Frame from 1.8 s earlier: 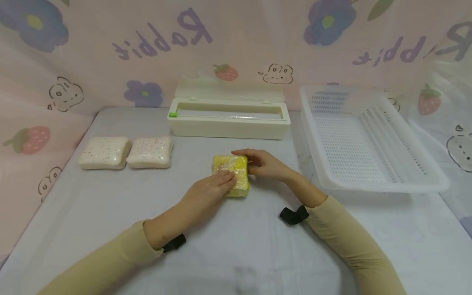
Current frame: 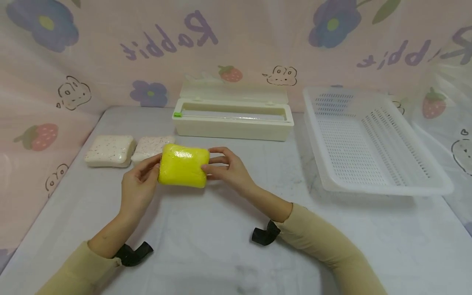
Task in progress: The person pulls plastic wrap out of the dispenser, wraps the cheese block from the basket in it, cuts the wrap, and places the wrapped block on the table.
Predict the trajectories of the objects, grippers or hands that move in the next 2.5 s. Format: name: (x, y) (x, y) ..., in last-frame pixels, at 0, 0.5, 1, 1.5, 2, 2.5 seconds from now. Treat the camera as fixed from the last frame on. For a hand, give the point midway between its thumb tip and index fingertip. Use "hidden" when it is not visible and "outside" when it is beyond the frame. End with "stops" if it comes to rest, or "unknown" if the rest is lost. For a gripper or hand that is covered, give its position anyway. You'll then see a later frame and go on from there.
yellow plastic-wrapped cheese block: (184, 166) (154, 176) (130, 184) (123, 185) (126, 185) (122, 186)
left hand: (160, 160) (127, 169) (103, 175) (98, 180) (97, 177) (134, 162)
right hand: (206, 160) (177, 171) (152, 181) (144, 181) (150, 181) (177, 174)

